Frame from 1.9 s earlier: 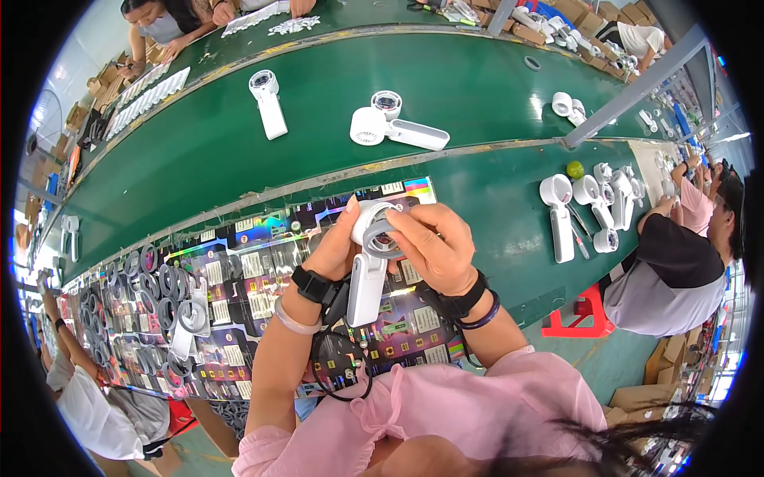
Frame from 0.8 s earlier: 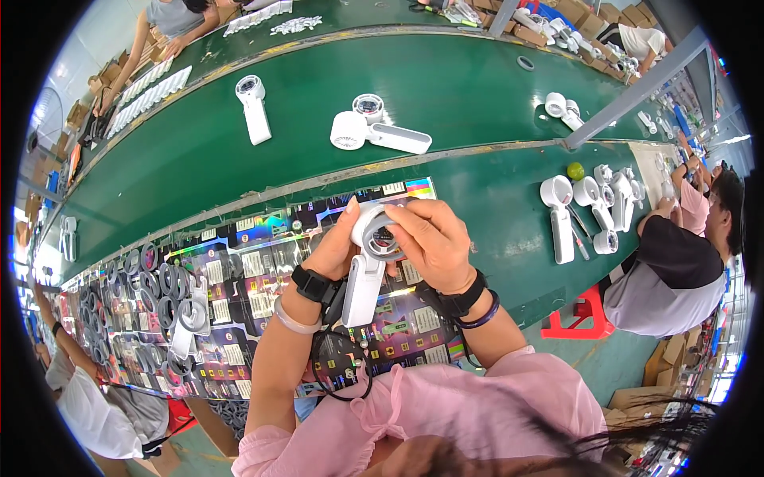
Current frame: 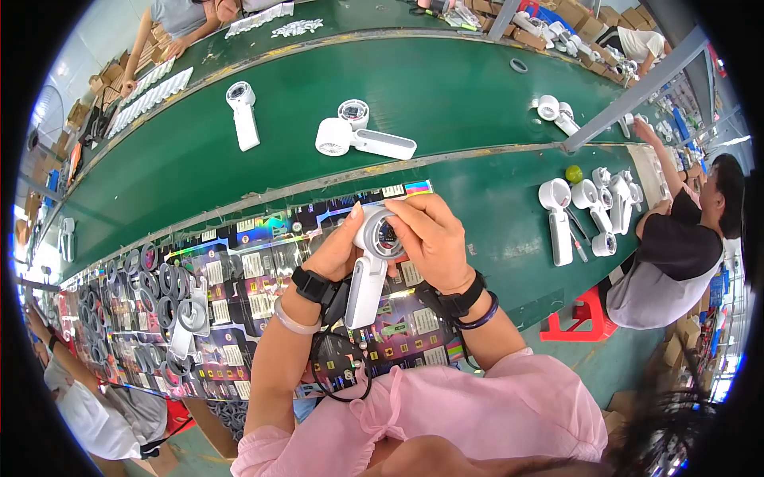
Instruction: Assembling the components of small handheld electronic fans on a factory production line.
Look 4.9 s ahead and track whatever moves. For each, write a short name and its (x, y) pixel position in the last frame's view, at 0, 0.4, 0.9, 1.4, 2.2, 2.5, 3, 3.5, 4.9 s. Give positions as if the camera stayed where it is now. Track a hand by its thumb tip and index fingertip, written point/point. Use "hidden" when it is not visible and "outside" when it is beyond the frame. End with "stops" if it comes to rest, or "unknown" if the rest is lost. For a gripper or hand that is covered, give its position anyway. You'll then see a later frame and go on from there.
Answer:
white handheld fan: (369, 265) (369, 262) (366, 257) (378, 253) (376, 259) (378, 259) (389, 256) (377, 248) (350, 233)
gray plastic ring: (387, 234) (388, 227) (382, 217) (387, 212) (393, 218) (393, 218) (398, 219) (380, 204) (334, 191)
left hand: (354, 202)/(397, 225) (355, 199)/(396, 219) (350, 189)/(391, 213) (357, 190)/(392, 210) (364, 193)/(398, 220) (367, 195)/(397, 216) (375, 203)/(389, 204) (340, 186)/(390, 198) (291, 193)/(354, 202)
right hand: (394, 221)/(392, 202) (399, 213)/(397, 195) (376, 246)/(388, 190) (375, 235)/(395, 194) (386, 222)/(385, 186) (384, 223)/(385, 185) (397, 209)/(388, 188) (412, 199)/(395, 177) (366, 249)/(369, 259)

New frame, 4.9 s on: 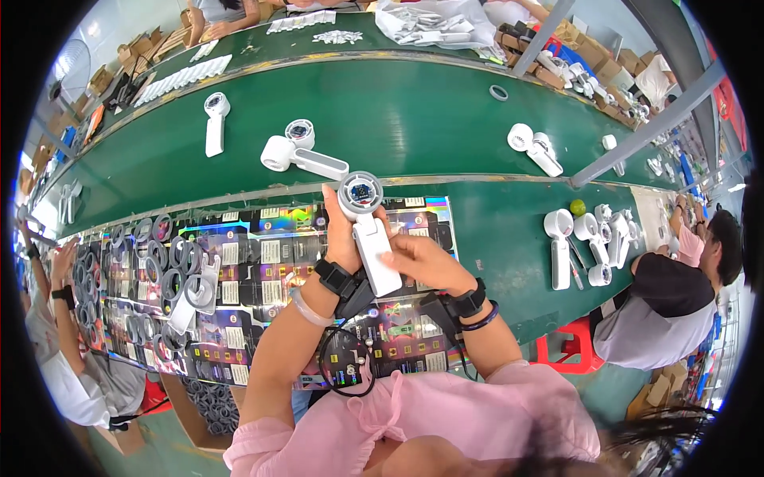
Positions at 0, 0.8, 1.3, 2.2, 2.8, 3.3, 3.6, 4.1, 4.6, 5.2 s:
white handheld fan: (370, 234) (369, 224) (369, 225) (401, 236) (409, 253) (408, 252) (426, 232) (260, 167) (188, 144) (179, 147)
gray plastic ring: (361, 193) (356, 186) (356, 186) (396, 209) (411, 227) (413, 221) (447, 202) (280, 131) (196, 124) (182, 130)
left hand: (320, 189)/(378, 206) (321, 186)/(379, 192) (353, 186)/(381, 197) (404, 227)/(399, 199) (421, 250)/(416, 208) (417, 248)/(419, 215) (435, 255)/(431, 228) (291, 181)/(279, 167) (205, 149)/(195, 155) (195, 155)/(178, 154)
right hand: (384, 251)/(383, 262) (377, 256)/(395, 255) (375, 258)/(391, 256) (419, 220)/(432, 188) (421, 226)/(412, 195) (420, 214)/(415, 196) (461, 196)/(456, 182) (420, 212)/(422, 193) (423, 222)/(423, 207) (424, 223)/(421, 210)

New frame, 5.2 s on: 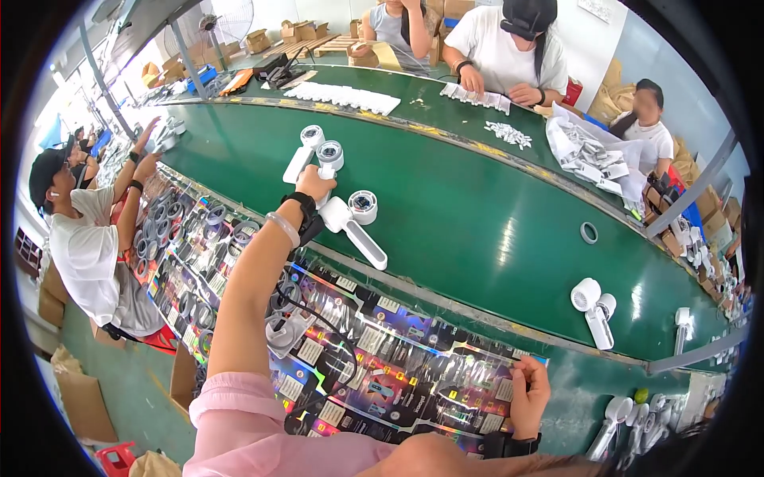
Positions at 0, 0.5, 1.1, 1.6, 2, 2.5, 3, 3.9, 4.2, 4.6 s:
white handheld fan: (323, 174) (312, 171) (312, 171) (312, 171) (312, 171) (312, 171) (312, 171) (286, 166) (280, 165) (330, 226)
gray plastic ring: (331, 151) (319, 150) (317, 149) (309, 149) (304, 148) (300, 148) (300, 145) (290, 145) (292, 143) (358, 179)
left hand: (334, 185)/(317, 172) (324, 160)/(317, 128) (316, 160)/(319, 141) (311, 160)/(313, 141) (305, 159)/(310, 140) (305, 159)/(303, 139) (296, 154)/(284, 142) (295, 185)/(277, 186) (290, 170)/(280, 179) (331, 242)/(327, 234)

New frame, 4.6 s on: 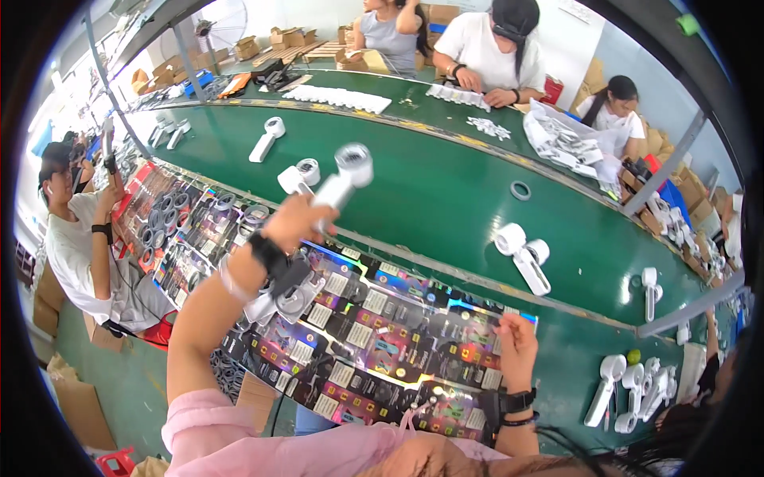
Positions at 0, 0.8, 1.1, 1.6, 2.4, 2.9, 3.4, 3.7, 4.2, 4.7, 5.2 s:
white handheld fan: (334, 191) (448, 369) (445, 370) (444, 372) (444, 365) stops
gray plastic ring: (353, 159) (469, 352) (467, 350) (509, 342) (504, 330) (492, 335) (468, 338) (467, 339) (470, 339) stops
left hand: (332, 212)/(326, 209) (455, 317)/(481, 338) (446, 323)/(474, 340) (445, 326)/(472, 360) (441, 319)/(470, 342) (442, 319)/(470, 335) (441, 316)/(470, 329) (440, 316)/(469, 329) (443, 318)/(469, 326) (445, 322)/(470, 328) (448, 323)/(470, 335)
right hand: (502, 329)/(505, 318) (455, 369)/(483, 326) (451, 367)/(477, 326) (522, 345)/(494, 319) (484, 344)/(515, 309) (469, 351)/(502, 314) (454, 359)/(479, 318) stops

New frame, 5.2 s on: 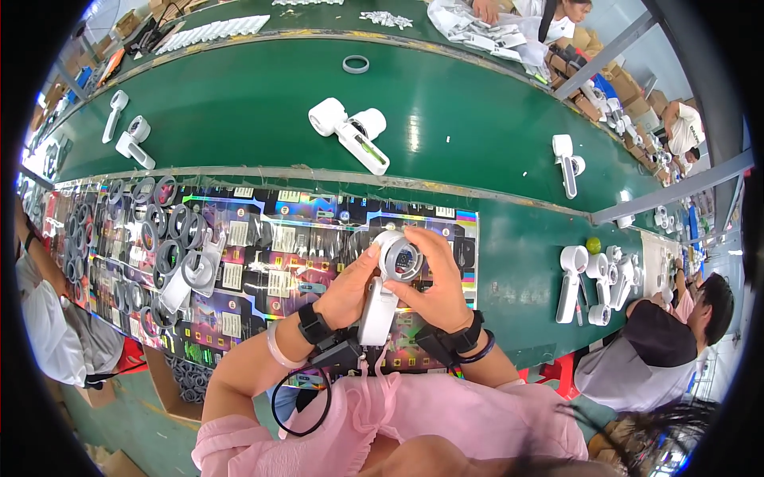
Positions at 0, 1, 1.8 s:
left hand: (371, 244)/(402, 250) (372, 246)/(399, 251) (380, 253)/(399, 234)

